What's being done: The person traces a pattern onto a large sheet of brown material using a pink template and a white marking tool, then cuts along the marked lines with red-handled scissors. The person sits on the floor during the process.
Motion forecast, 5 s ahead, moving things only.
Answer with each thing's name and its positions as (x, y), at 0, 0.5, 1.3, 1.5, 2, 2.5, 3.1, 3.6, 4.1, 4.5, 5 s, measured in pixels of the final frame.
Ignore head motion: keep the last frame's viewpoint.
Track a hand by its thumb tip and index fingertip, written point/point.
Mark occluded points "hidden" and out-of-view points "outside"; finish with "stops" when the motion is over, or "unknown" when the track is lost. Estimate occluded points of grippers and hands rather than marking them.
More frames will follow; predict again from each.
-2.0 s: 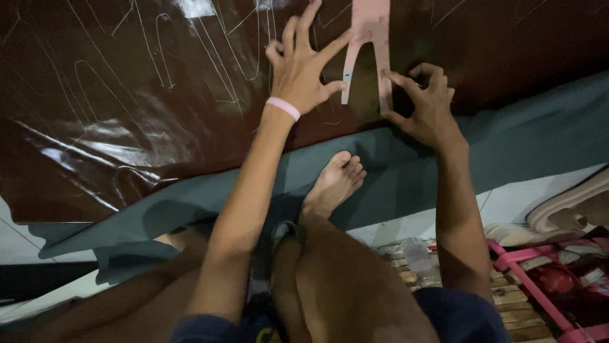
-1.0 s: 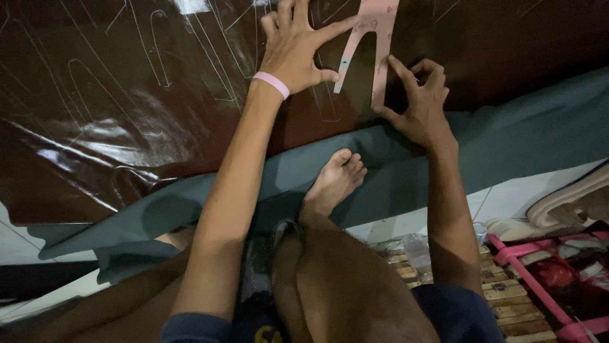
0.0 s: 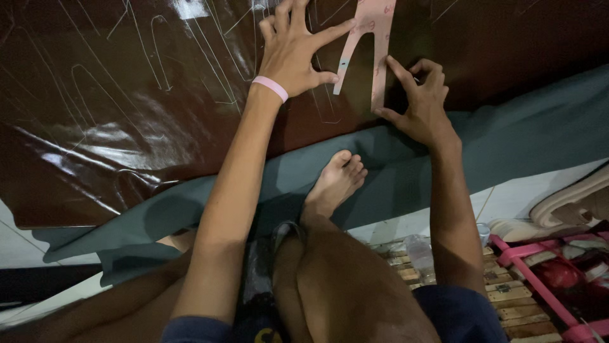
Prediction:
pink forked paper template: (371, 26) (372, 27) (369, 25) (370, 27) (369, 29) (368, 17) (367, 14) (373, 26) (378, 34) stops
left hand: (338, 87)/(351, 27) (336, 85)/(350, 27) (335, 86)/(349, 25) (334, 88)/(348, 28) (336, 77)/(354, 22) (386, 71)/(377, 40) (335, 80)/(386, 37) (367, 81)/(380, 73) (348, 71)/(372, 72) (335, 81)/(370, 57) (338, 79)/(373, 63)
right hand: (376, 117)/(389, 62) (375, 118)/(389, 64) (375, 116)/(387, 63) (376, 117)/(386, 65) (378, 120)/(396, 62) (358, 95)/(339, 88) unknown

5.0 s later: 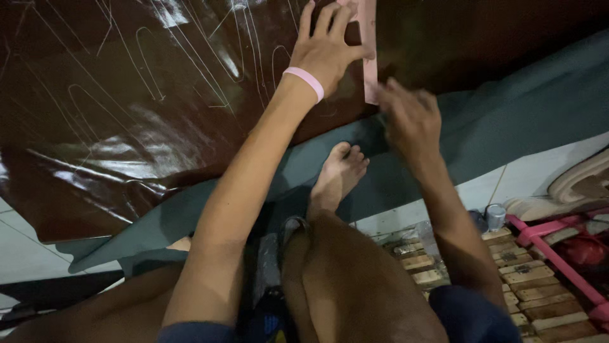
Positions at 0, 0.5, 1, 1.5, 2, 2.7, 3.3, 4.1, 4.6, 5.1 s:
pink forked paper template: (366, 19) (365, 22) (366, 24) (249, 27) (369, 106) (399, 69) (405, 67) (407, 62) (405, 57) (406, 57)
thin white marking tool: hidden (391, 106) (345, 63) (398, 150) (428, 200) (459, 144) (500, 70) stops
left hand: (330, 69)/(364, 50) (328, 62)/(364, 45) (328, 59)/(361, 10) (252, 14)/(233, 3) (360, 108)/(354, 69) (373, 88)/(376, 19) (386, 92)/(389, 15) (389, 92)/(392, 10) (389, 90)/(391, 8) (387, 89)/(385, 9)
right hand: (386, 98)/(378, 90) (410, 114)/(400, 107) (375, 73)/(361, 66) (461, 101)/(503, 100) (435, 184)/(420, 191) (437, 112)/(455, 84) (413, 102)/(434, 47) (413, 96)/(441, 38) stops

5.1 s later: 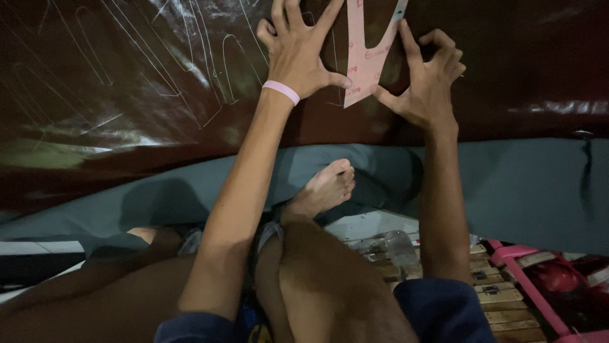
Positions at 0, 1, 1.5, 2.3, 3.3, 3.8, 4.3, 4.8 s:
pink forked paper template: (366, 53) (368, 53) (369, 52) (361, 44) (360, 4) (375, 61) (389, 40) (381, 54)
left hand: (348, 87)/outside (349, 87)/outside (350, 86)/outside (362, 85)/(384, 47) (387, 22)/outside (359, 36)/(359, 9) (372, 39)/outside (352, 46)/outside
right hand: (374, 95)/(404, 33) (376, 95)/(406, 32) (377, 94)/(407, 32) (361, 97)/(348, 90) unknown

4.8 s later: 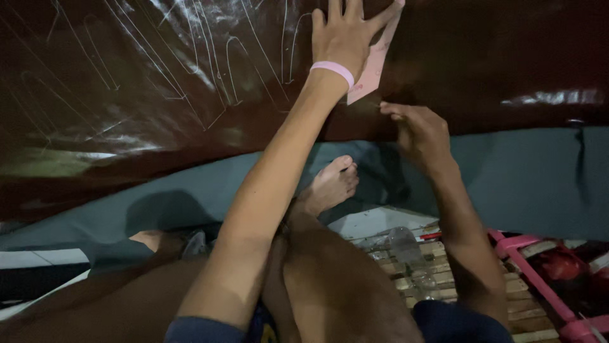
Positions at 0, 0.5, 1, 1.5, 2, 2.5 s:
pink forked paper template: (379, 51) (378, 49) (375, 46) (378, 47) (202, 25) outside
thin white marking tool: hidden (399, 71) (411, 14) (415, 17) hidden hidden
left hand: (351, 45)/outside (358, 45)/(398, 1) (367, 47)/(387, 29) (369, 48)/(387, 28) (248, 46)/(225, 22) outside
right hand: (399, 116)/(384, 108) (422, 86)/(413, 81) (432, 19)/(420, 15) (441, 22)/(428, 16) (357, 132)/(357, 132) (314, 139)/(317, 132)

